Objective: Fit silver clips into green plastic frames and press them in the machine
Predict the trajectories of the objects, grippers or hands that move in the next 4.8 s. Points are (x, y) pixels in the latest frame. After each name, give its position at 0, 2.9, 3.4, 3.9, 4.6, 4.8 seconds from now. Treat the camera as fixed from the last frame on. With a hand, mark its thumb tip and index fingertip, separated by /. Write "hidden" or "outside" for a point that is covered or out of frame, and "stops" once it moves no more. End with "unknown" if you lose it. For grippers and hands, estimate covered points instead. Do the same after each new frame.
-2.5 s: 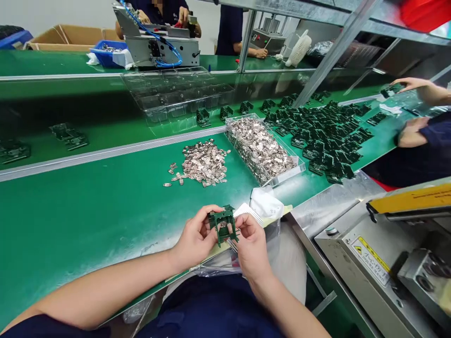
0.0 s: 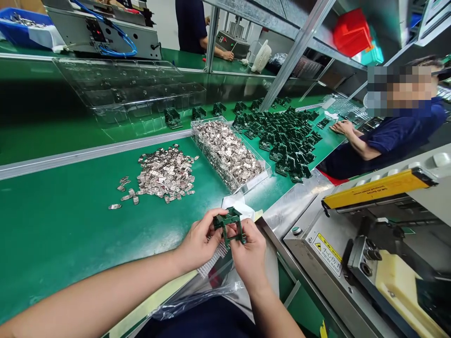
green plastic frame: (434, 302) (225, 166) (142, 120) (153, 119) stops
green plastic frame: outside outside outside outside (31, 162) (138, 205)
left hand: (222, 230)/(228, 216) (226, 182)/(227, 156) (152, 124)/(129, 111) (15, 157)/outside (74, 170)/(27, 156) (155, 215)/(137, 198)

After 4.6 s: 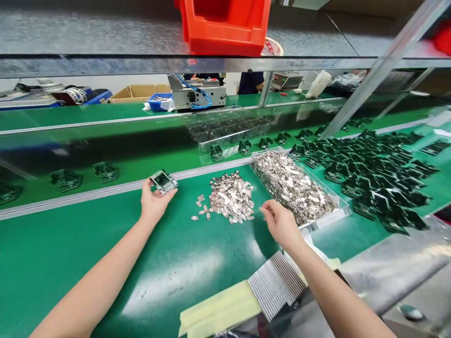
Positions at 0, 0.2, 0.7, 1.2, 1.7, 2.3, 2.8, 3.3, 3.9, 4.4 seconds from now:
green plastic frame: (163, 182) (221, 224) (282, 262) (285, 266) (282, 269) (282, 277) (296, 295) (298, 278) (298, 277) (300, 281)
small silver clip: hidden (278, 242) (278, 273) hidden hidden hidden hidden hidden hidden hidden
left hand: (177, 188)/(159, 178) (229, 236)/(214, 217) (282, 276)/(272, 247) (279, 273)/(277, 250) (276, 271)/(273, 254) (277, 275)/(275, 260) (298, 295)/(286, 271) (298, 280)/(289, 260) (298, 280)/(291, 259) (290, 284)/(293, 266)
right hand: (262, 208)/(262, 213) (283, 239)/(275, 236) (300, 282)/(293, 277) (287, 277)/(293, 268) (289, 278)/(294, 270) (284, 278)/(298, 287) (319, 309)/(319, 309) (291, 305)/(281, 317) (306, 311)/(302, 317) (301, 286)/(300, 294)

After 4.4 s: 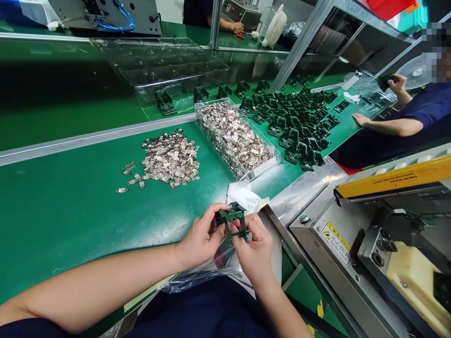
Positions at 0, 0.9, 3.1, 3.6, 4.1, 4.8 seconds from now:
green plastic frame: outside outside (294, 247) (145, 106) (154, 103) (154, 103)
green plastic frame: (233, 222) (235, 228) outside hidden hidden hidden
left hand: (225, 226)/(229, 210) (233, 233)/(234, 214) (299, 273)/(314, 250) (154, 112)/(136, 94) (96, 119)/(65, 102) (2, 121)/outside
right hand: (234, 225)/(232, 231) (250, 236)/(249, 241) unknown

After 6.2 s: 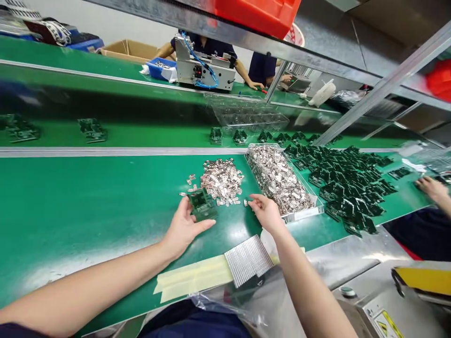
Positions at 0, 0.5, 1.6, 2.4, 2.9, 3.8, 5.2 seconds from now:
green plastic frame: (202, 204) (217, 220) (223, 236) (233, 254) (274, 294) (280, 252) (279, 255)
small silver clip: (246, 202) (242, 224) hidden hidden hidden hidden hidden
left hand: (212, 220)/(198, 200) (221, 232)/(215, 210) (220, 237)/(222, 224) (231, 251)/(227, 235) (263, 285)/(259, 264) (270, 253)/(267, 235) (272, 259)/(272, 240)
right hand: (247, 202)/(246, 199) (244, 222)/(240, 221) (227, 237)/(232, 236) (233, 253)/(244, 259) (268, 289)/(276, 298) (257, 277)/(249, 288) (282, 265)/(277, 263)

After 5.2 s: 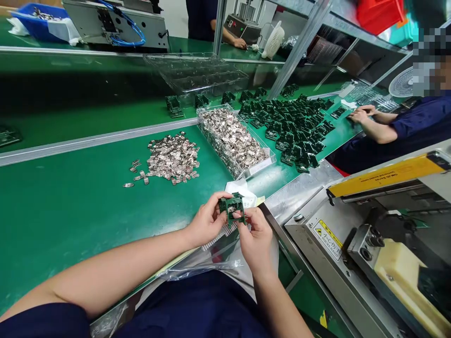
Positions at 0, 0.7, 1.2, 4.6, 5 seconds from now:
green plastic frame: (232, 208) (232, 209) (288, 259) hidden hidden
green plastic frame: (7, 136) (7, 136) hidden outside (2, 117)
left hand: (231, 214)/(231, 198) (228, 213)/(231, 199) (257, 237)/(261, 219) (49, 136)/outside (97, 146)/(56, 139)
right hand: (239, 216)/(235, 216) (233, 207)/(234, 212) (263, 260)/(279, 224) (197, 154)/(196, 157) (194, 165)/(199, 168)

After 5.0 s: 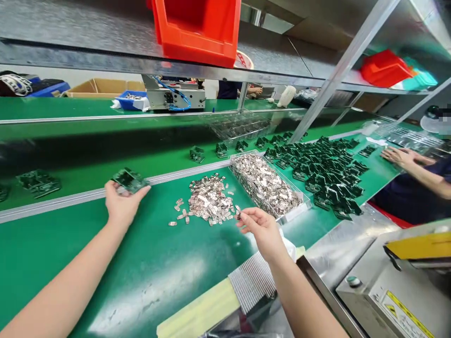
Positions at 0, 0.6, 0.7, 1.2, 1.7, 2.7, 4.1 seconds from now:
green plastic frame: (130, 181) (255, 257) (254, 258) (256, 261) (252, 261) (277, 283) (271, 266)
small silver clip: (237, 215) (256, 270) (255, 270) hidden hidden hidden hidden
left hand: (159, 190)/(133, 184) (261, 273)/(251, 245) (261, 273)/(251, 246) (256, 269)/(253, 249) (257, 266)/(248, 250) (283, 289)/(271, 266) (267, 268)/(266, 250)
right hand: (239, 214)/(240, 215) (269, 262)/(266, 263) (266, 262)/(262, 264) (260, 266)/(259, 268) (259, 264)/(261, 267) (301, 298)/(296, 296) (278, 272)/(274, 275)

